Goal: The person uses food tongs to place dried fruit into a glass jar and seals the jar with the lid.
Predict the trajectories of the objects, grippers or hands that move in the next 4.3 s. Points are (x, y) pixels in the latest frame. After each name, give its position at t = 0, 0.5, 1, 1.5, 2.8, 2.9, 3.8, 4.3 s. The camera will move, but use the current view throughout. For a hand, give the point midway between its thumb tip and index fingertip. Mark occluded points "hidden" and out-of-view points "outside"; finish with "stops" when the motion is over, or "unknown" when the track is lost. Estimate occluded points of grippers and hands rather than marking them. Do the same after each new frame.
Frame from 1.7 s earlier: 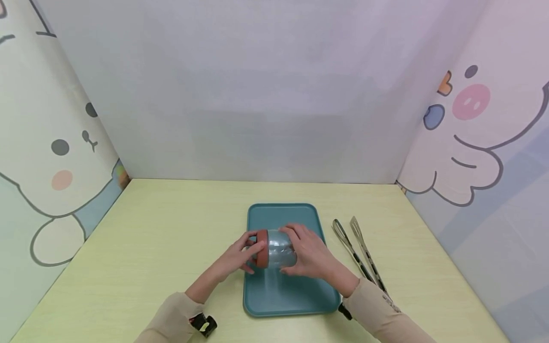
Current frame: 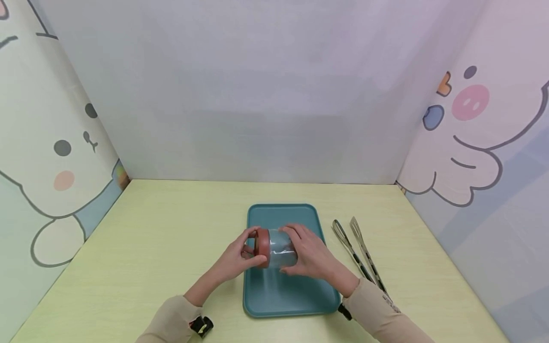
clear glass jar: (283, 248) (285, 245) (288, 244) (289, 243) (283, 250) (280, 252) (255, 255) (244, 255)
red-brown jar lid: (263, 248) (265, 243) (266, 239) (268, 236) (271, 232) (272, 233) (252, 234) (241, 235)
left hand: (263, 245) (259, 245) (258, 247) (258, 246) (258, 239) (258, 239) (239, 239) (228, 239)
right hand: (280, 253) (282, 250) (284, 247) (284, 246) (283, 237) (282, 239) (261, 240) (250, 240)

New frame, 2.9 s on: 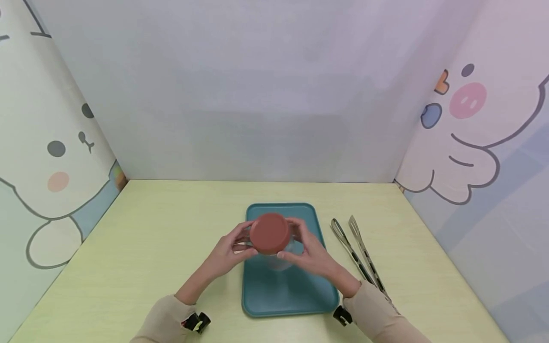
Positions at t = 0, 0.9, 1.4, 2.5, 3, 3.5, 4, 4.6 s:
clear glass jar: (279, 252) (253, 256) (242, 256) (223, 251) stops
red-brown jar lid: (270, 233) (250, 235) (240, 235) (218, 230) stops
left hand: (257, 239) (237, 240) (226, 239) (203, 234) stops
right hand: (281, 239) (259, 240) (248, 240) (225, 234) stops

